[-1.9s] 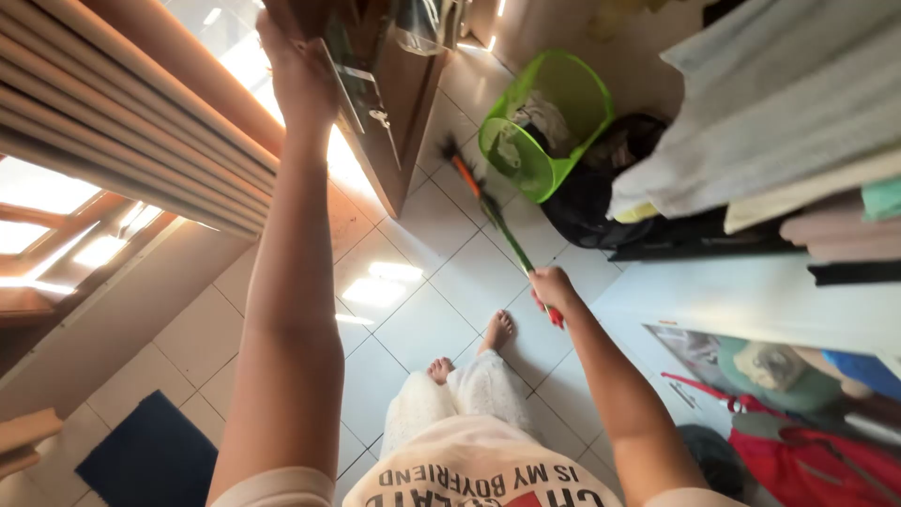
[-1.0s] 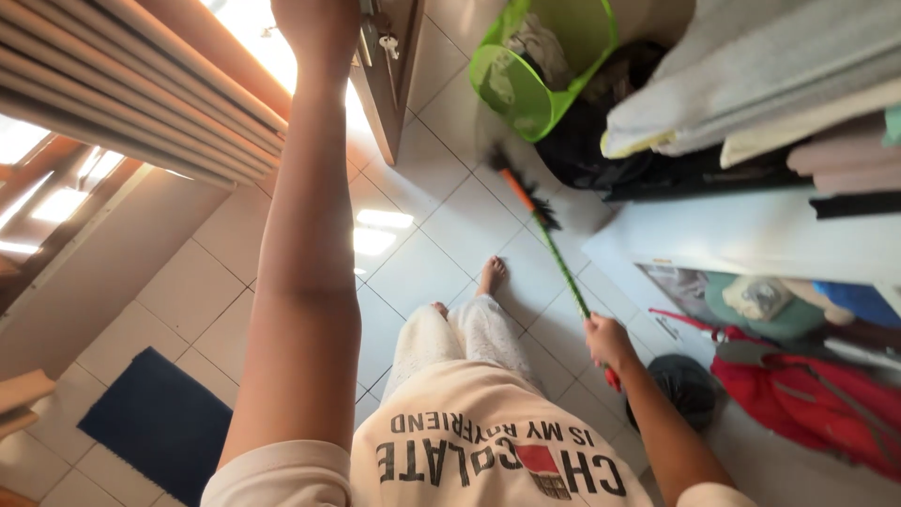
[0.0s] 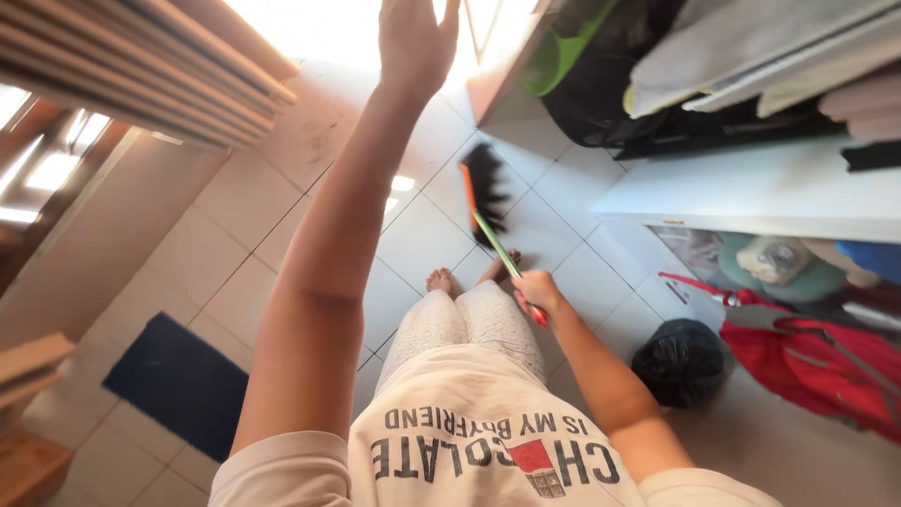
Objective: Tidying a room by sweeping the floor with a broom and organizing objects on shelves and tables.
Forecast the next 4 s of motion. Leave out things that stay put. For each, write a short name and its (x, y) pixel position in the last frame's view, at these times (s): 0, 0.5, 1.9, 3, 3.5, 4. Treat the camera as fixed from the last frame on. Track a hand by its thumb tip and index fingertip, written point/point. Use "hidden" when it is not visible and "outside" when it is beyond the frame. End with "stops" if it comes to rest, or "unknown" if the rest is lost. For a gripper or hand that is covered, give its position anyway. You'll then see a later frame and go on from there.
broom with green handle and orange head: (484, 225) (410, 193) (339, 115) (290, 60) outside outside
wooden panel door: (500, 42) outside stops
left hand: outside (267, 147)/(246, 139) (291, 209)/(275, 212) (137, 18)/(123, 11) outside outside
right hand: (512, 279)/(515, 289) (531, 212)/(523, 212) (431, 99)/(436, 104) (388, 52)/(389, 59) outside outside

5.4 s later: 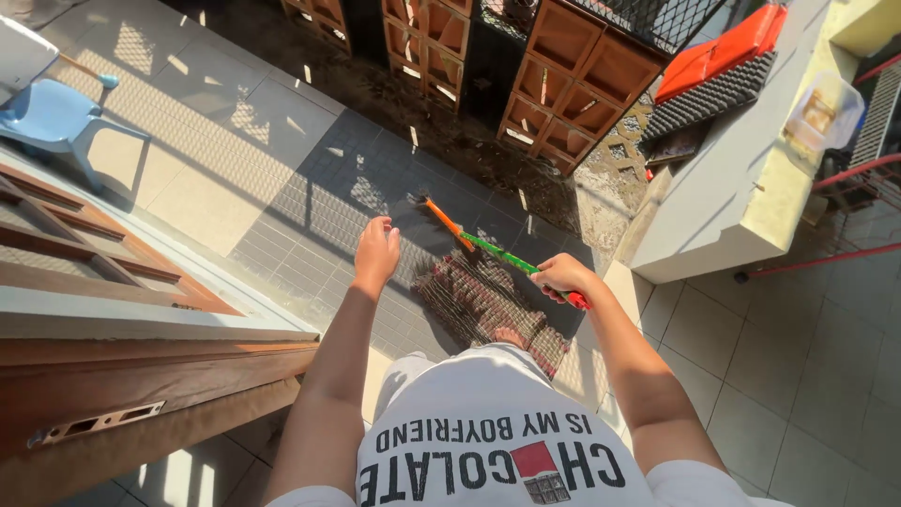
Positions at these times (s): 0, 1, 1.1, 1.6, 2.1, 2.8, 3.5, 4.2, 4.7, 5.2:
broom with green handle and orange head: (479, 242) (409, 470) outside (333, 451) (374, 444) (479, 178) (483, 346) (479, 143) (498, 393) (438, 331)
left hand: (395, 231)/(387, 220) (422, 466)/(412, 473) (427, 492)/(416, 501) (428, 485)/(418, 492) (443, 457)/(433, 463) (453, 372)/(443, 376) (461, 365)/(455, 369) (455, 307)/(447, 310) (474, 412)/(470, 418) (492, 453)/(490, 459)
right hand: (531, 279)/(533, 282) (444, 387)/(452, 388) (412, 427)/(422, 423) (383, 397)/(381, 395) (441, 373)/(449, 372) (526, 190)/(529, 193) (515, 277)/(517, 280) (553, 148)/(562, 151) (507, 329)/(512, 331) (493, 253)/(486, 253)

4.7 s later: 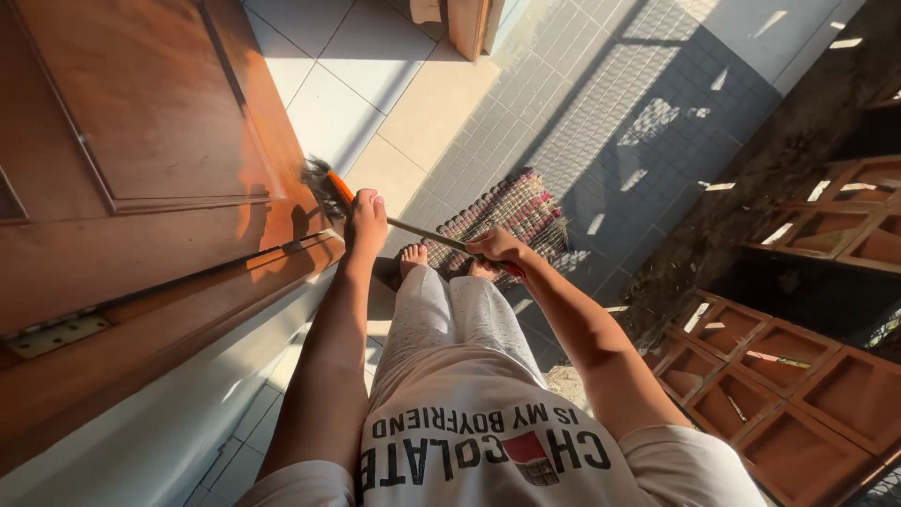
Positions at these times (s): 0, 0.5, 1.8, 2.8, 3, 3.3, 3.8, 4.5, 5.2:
broom with green handle and orange head: (397, 224) (472, 161) (359, 77) (543, 152) (484, 199) (600, 173) (588, 195) (620, 201) outside
left hand: (380, 196)/(374, 191) (337, 210)/(331, 208) (343, 116)/(339, 113) (441, 173)/(437, 167) (449, 177)/(445, 171) (459, 201)/(453, 192) (496, 198)/(491, 188) (463, 172)/(457, 161) (273, 31)/(271, 30)
right hand: (466, 244)/(463, 250) (560, 235)/(559, 229) (452, 173)/(453, 183) (568, 260)/(563, 262) (542, 292)/(539, 287) (609, 255)/(608, 264) (614, 330)/(606, 316) (650, 323)/(644, 314) outside

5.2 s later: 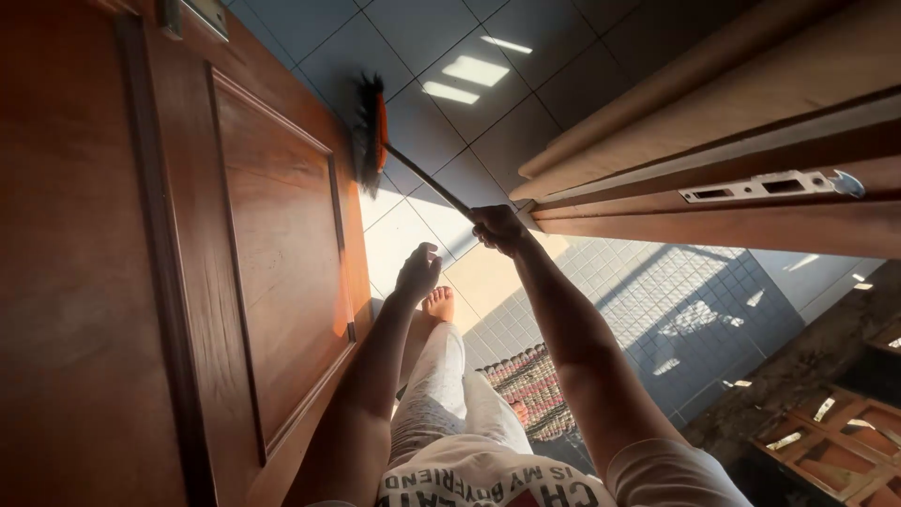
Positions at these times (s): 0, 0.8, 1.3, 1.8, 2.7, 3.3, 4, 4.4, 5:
broom with green handle and orange head: (403, 159) (369, 32) outside outside (457, 127) (501, 238) (504, 295) (507, 313) (542, 202)
left hand: (439, 257)/(433, 249) (404, 164)/(398, 160) (386, 116)/(381, 115) (440, 95)/(438, 88) (430, 182)/(427, 172) (434, 253)/(427, 244) (435, 309)/(430, 297) (465, 331)/(460, 318) (418, 349)/(415, 342)
right hand: (468, 215)/(473, 221) (455, 124)/(453, 132) (497, 30)/(495, 37) (601, 66)/(590, 68) (479, 255)/(471, 256) (523, 334)/(522, 352) (520, 384)/(519, 398) (526, 446)/(525, 428) (533, 281)/(535, 278)

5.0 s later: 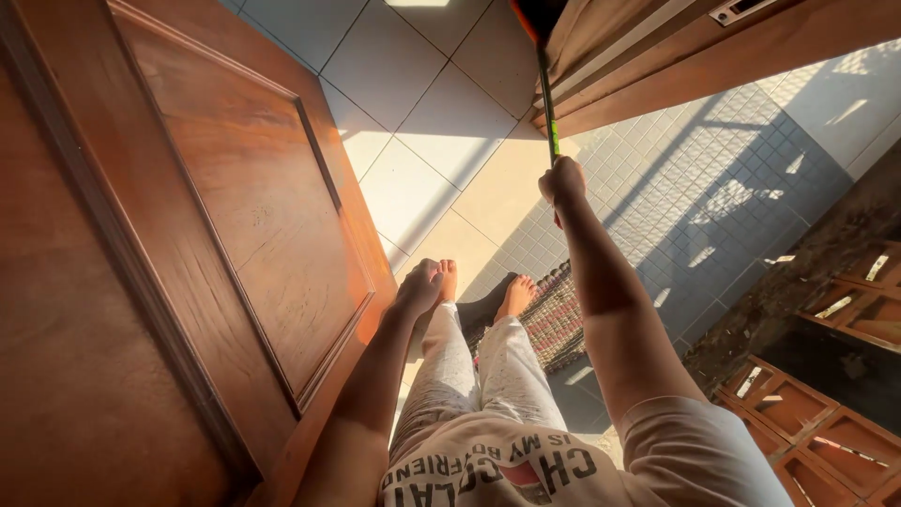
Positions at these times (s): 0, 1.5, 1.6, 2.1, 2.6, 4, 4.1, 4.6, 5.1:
broom with green handle and orange head: (545, 82) (709, 350) (658, 350) (758, 342) (819, 313) (833, 443) (847, 429) (843, 288) (814, 181)
left hand: (440, 276)/(435, 270) (607, 364)/(599, 352) (610, 363)/(601, 352) (611, 362)/(603, 350) (668, 340)/(659, 327) (677, 345)/(669, 331) (672, 348)/(663, 334) (644, 287)/(631, 271) (602, 228)/(586, 215)
right hand: (549, 177)/(551, 174) (728, 484)/(718, 462) (697, 461)/(683, 444) (748, 433)/(737, 431) (792, 437)/(781, 419) (798, 500)/(796, 492) outside/(828, 503) outside (885, 70)/outside

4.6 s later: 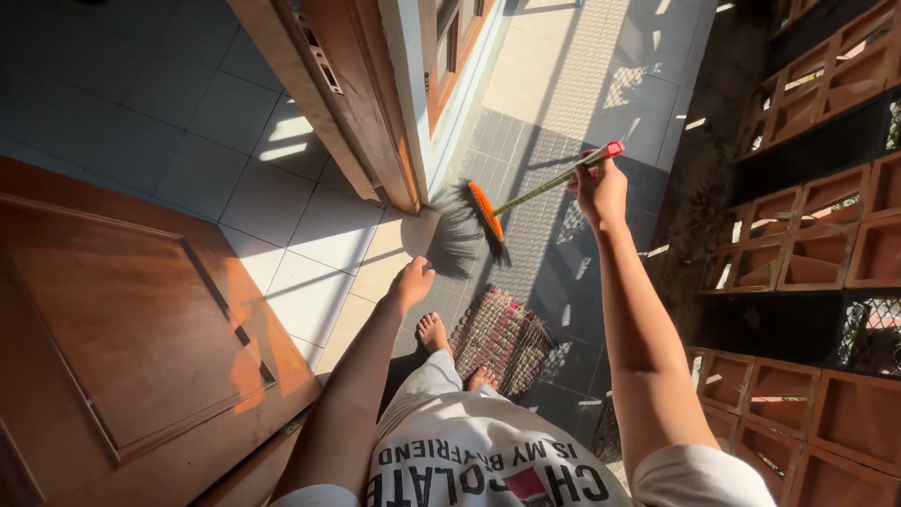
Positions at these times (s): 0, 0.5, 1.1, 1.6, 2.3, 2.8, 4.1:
broom with green handle and orange head: (511, 204) (478, 149) (443, 145) (362, 155) hidden hidden hidden
left hand: (434, 269)/(426, 262) (371, 231)/(364, 228) (294, 193)/(287, 196) (174, 143)/(172, 146) outside outside outside
right hand: (576, 165)/(583, 155) (461, 75)/(480, 71) (436, 98)/(443, 73) (357, 148)/(389, 146) outside outside outside

